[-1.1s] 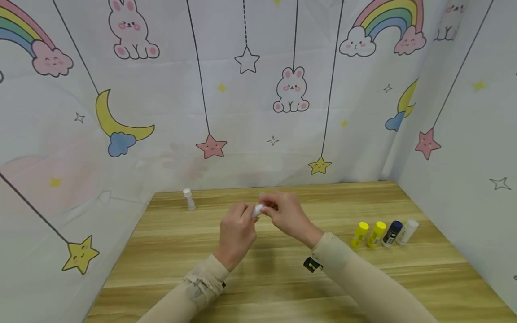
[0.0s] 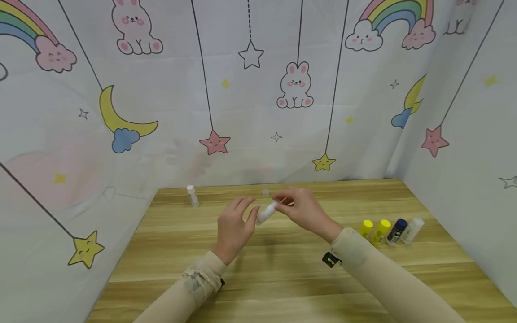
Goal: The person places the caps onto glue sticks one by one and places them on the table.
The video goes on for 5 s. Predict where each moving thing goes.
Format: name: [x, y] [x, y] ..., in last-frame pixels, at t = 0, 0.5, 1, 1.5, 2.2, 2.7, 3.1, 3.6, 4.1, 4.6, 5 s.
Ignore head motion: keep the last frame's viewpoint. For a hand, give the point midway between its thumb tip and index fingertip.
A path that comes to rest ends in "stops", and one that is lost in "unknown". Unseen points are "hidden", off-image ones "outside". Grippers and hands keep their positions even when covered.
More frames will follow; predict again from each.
plain white glue stick: [267, 213] [273, 219] [284, 223] [298, 227] [314, 230] [325, 231] [335, 231] [341, 232] stops
left hand: [254, 202] [248, 198] [235, 192] [225, 189] [208, 186] [197, 185] [191, 186] [188, 188] [189, 192] stops
right hand: [268, 202] [275, 209] [283, 213] [295, 217] [310, 219] [320, 220] [330, 221] [336, 222] [339, 224] [337, 224] [331, 211]

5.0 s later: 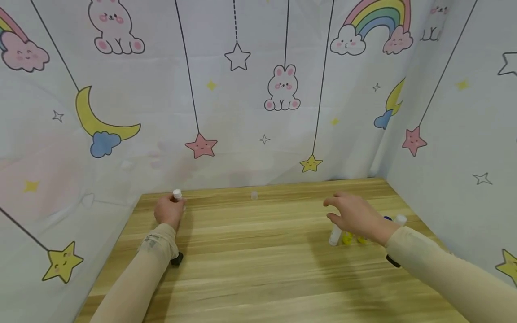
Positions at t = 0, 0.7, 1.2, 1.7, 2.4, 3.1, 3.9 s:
white glue stick with printed label: [177, 196] [176, 196] [180, 195] [186, 195] [202, 192] [200, 204] [202, 206]
left hand: [178, 197] [177, 196] [181, 196] [187, 194] [199, 194] [204, 203] [206, 206]
right hand: [320, 211] [297, 199] [284, 195] [272, 192] [261, 187] [249, 192] [249, 197]

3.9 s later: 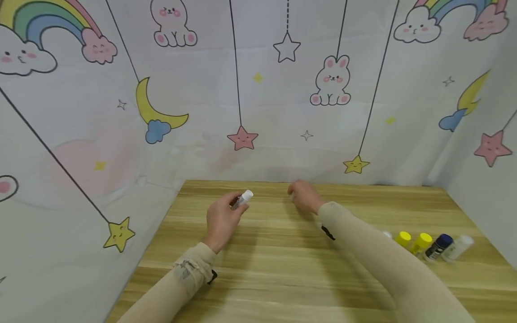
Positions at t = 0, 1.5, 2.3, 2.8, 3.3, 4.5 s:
white glue stick with printed label: [243, 199] [257, 200] [263, 202] [268, 203] [271, 202] [276, 207]
clear glue stick cap: [292, 196] [306, 191] [305, 193] [302, 195] [298, 194] [289, 201]
left hand: [244, 199] [257, 199] [263, 201] [268, 202] [270, 201] [275, 206]
right hand: [286, 194] [298, 191] [297, 193] [294, 194] [289, 193] [282, 198]

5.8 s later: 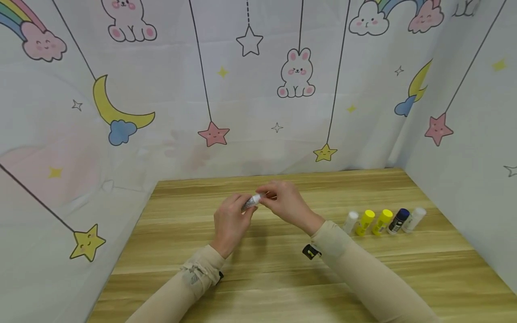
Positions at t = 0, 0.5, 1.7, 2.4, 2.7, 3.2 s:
white glue stick with printed label: [251, 202] [253, 203] [278, 212] [310, 223] [317, 224] hidden
right hand: [253, 196] [253, 197] [278, 202] [305, 211] [312, 213] unknown

